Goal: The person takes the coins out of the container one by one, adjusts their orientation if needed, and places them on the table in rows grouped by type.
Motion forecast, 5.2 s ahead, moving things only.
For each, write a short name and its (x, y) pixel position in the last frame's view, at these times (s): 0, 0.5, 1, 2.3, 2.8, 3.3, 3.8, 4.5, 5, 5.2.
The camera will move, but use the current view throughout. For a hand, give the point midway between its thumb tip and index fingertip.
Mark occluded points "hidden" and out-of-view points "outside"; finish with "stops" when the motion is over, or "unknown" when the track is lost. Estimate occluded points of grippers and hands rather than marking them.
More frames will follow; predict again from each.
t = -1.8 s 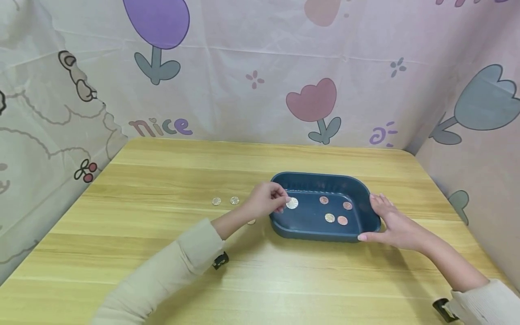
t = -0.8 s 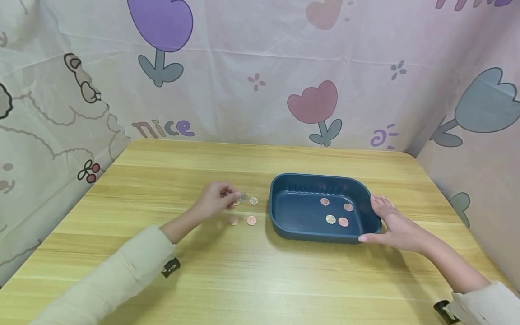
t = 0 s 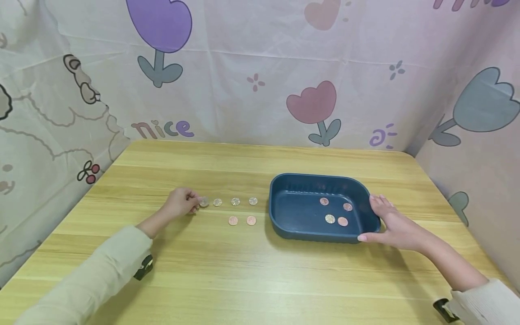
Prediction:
left hand: (193, 203) (188, 207) (194, 197) (294, 198) (321, 203) (342, 216) (341, 225) (337, 225) (337, 217) (338, 213)

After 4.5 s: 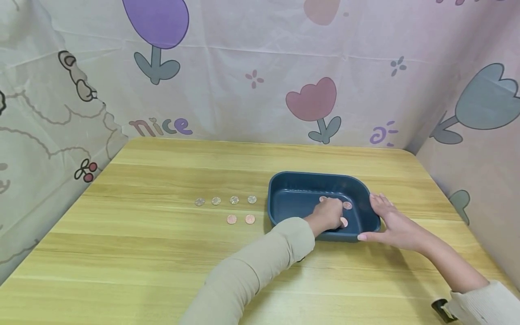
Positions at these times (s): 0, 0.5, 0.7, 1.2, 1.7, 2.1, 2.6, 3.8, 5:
copper coin: (344, 222) (344, 218) (344, 212) (326, 202) (300, 197) (270, 195) (233, 202) (214, 219) hidden
left hand: (336, 224) (336, 216) (337, 212) (320, 202) (292, 197) (263, 197) (223, 205) (200, 224) (258, 193)

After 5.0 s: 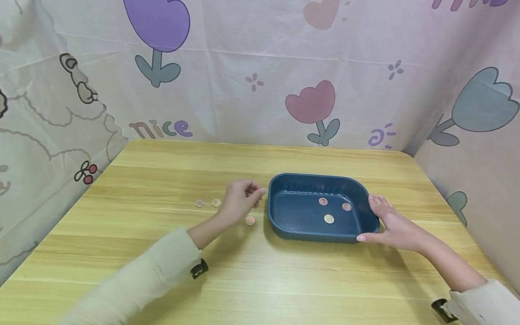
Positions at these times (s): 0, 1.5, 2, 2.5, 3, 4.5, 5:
copper coin: (323, 201) (323, 201) (323, 202) (323, 208) (316, 211) (303, 204) (282, 199)
left hand: (259, 195) (326, 194) (321, 198) (321, 208) (313, 215) (295, 204) (274, 200)

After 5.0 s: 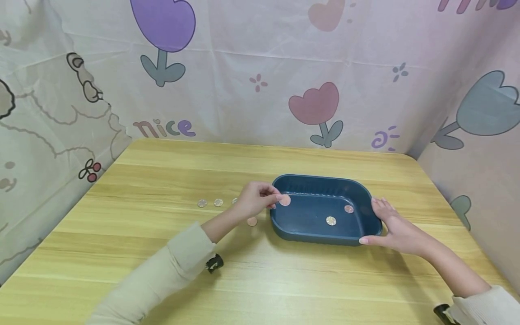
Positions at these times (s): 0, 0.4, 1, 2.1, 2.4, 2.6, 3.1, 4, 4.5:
copper coin: (284, 200) (254, 203) (221, 210) (200, 221) stops
left hand: (276, 200) (247, 205) (210, 212) (183, 224) (191, 213) (202, 203) (247, 198) (308, 205) (331, 211)

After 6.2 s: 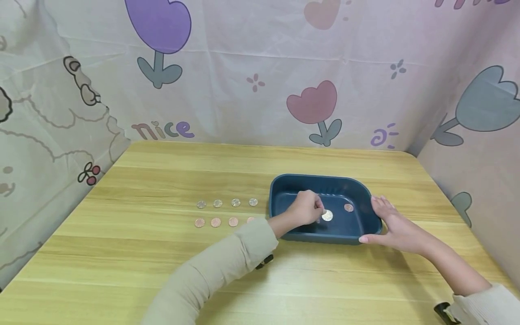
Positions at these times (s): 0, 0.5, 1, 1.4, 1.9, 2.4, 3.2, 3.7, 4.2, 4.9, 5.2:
silver coin: (327, 215) (315, 205) (295, 197) (266, 193) (226, 195) (196, 200) (181, 206) stops
left hand: (321, 215) (308, 205) (286, 198) (257, 193) (216, 195) (184, 200) (167, 209) (180, 196) (208, 195) (258, 201) (280, 202)

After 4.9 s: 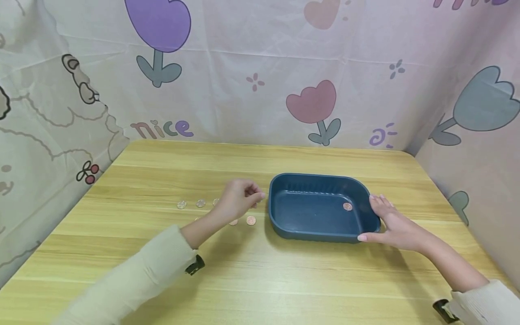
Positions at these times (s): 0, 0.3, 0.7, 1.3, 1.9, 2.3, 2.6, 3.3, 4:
copper coin: (348, 206) (348, 206) (348, 206) (348, 206) (348, 206) (348, 207) (349, 211) (350, 220) (348, 218)
left hand: (258, 199) (280, 201) (313, 205) (337, 203) (347, 202) (345, 209) (345, 211) (345, 222) (341, 219)

